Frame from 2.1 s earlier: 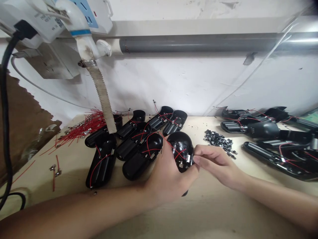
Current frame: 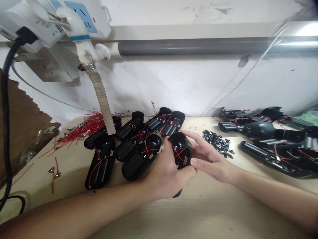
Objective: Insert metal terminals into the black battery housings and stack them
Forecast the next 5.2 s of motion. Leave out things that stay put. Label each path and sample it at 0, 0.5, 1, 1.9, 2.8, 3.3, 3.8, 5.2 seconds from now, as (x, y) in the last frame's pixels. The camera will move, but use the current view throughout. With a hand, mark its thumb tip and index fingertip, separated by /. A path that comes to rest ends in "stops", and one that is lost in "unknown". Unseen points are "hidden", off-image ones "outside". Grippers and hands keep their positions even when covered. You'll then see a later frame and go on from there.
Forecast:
black battery housing with red wires: (181, 157) (176, 153) (177, 153) (177, 153) (179, 153) (179, 154) (182, 159) (181, 149)
left hand: (194, 166)/(185, 134) (186, 159)/(173, 137) (190, 159)/(175, 137) stops
right hand: (190, 162)/(180, 132) (186, 154)/(189, 163) (186, 156)/(191, 165) (186, 155)/(190, 163) (187, 156)/(193, 166) (189, 161)/(192, 158) (190, 167)/(178, 131) (190, 156)/(185, 126)

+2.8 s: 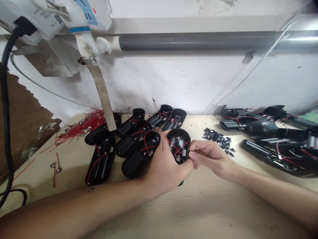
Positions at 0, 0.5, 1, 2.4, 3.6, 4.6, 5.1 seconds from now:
black battery housing with red wires: (179, 150) (180, 152) (182, 156) (182, 147) (185, 149) (187, 151) (187, 152)
right hand: (188, 154)/(193, 163) (190, 158)/(193, 156) (191, 164)/(179, 128) (191, 153)/(187, 123) (194, 159)/(189, 127) (194, 164)/(193, 143) (196, 166)/(192, 143)

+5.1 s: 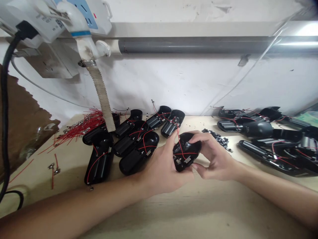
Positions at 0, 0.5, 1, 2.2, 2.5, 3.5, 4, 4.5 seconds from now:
black battery housing with red wires: (185, 153) (188, 155) (188, 154) (187, 152) (186, 151) (186, 150) (185, 150) (181, 144)
left hand: (191, 169)/(179, 128) (208, 188)/(182, 126) (210, 184)/(187, 128) (202, 171)/(193, 143) (200, 169)/(194, 142) (202, 171)/(190, 142) (202, 168)/(187, 143) (191, 155)/(173, 123)
right hand: (194, 166)/(190, 144) (188, 172)/(192, 142) (189, 171)/(190, 133) (187, 164)/(188, 131) (187, 161)/(187, 134) (187, 163)/(187, 130) (186, 161)/(185, 130) (188, 149)/(182, 124)

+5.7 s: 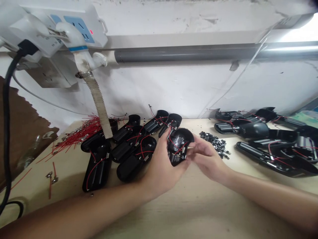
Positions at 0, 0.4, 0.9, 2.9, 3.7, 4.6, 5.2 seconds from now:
black battery housing with red wires: (179, 147) (184, 142) (185, 125) (73, 181) stops
black battery housing with red wires: (230, 115) (230, 115) (230, 115) (235, 110) (186, 143) (173, 150) (170, 146)
left hand: (188, 159)/(171, 129) (188, 159)/(169, 127) (200, 194)/(215, 174) (200, 193)/(197, 188) (201, 172)/(173, 130) (171, 152)/(166, 127) (170, 145)/(154, 126)
right hand: (187, 159)/(180, 141) (188, 146)/(187, 129) (190, 130)/(196, 114) (236, 105)/(239, 104) (186, 141)/(203, 142) (204, 136)/(202, 133) (186, 127)/(186, 126)

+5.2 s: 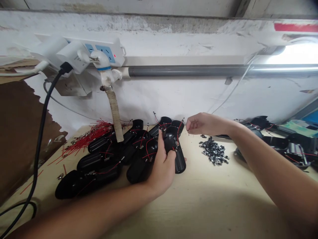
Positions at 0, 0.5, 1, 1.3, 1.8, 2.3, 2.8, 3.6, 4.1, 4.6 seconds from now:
black battery housing with red wires: (174, 150) (171, 148) (171, 148) (172, 148) (172, 149) (172, 150) (173, 150) (176, 153) (178, 156) (178, 156)
small metal terminal: (188, 128) (178, 143) (178, 144) (178, 144) (178, 144) (179, 146) (181, 149) hidden hidden hidden
left hand: (174, 149)/(159, 131) (176, 149)/(164, 130) (174, 150)/(165, 131) (174, 150)/(167, 131) (176, 151)/(168, 132) (176, 151)/(169, 133) (180, 152)/(174, 138) (189, 160)/(181, 142) (189, 165)/(183, 140) (189, 164)/(184, 142)
right hand: (188, 133)/(188, 132) (180, 145)/(177, 142) (178, 147)/(178, 144) (179, 147)/(177, 143) (180, 146)/(179, 144) (180, 147)/(180, 146) (182, 150)/(185, 150) (185, 156)/(177, 137) (183, 160)/(173, 133) (182, 158)/(172, 133)

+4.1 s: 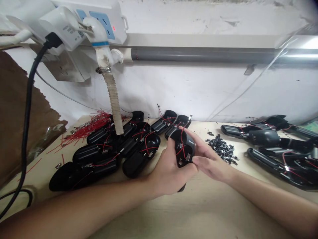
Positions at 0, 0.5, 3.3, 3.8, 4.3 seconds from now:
left hand: (195, 165)/(190, 137) (196, 164)/(190, 139) (201, 159)/(186, 151) (203, 160)/(186, 150) (205, 158)/(184, 136)

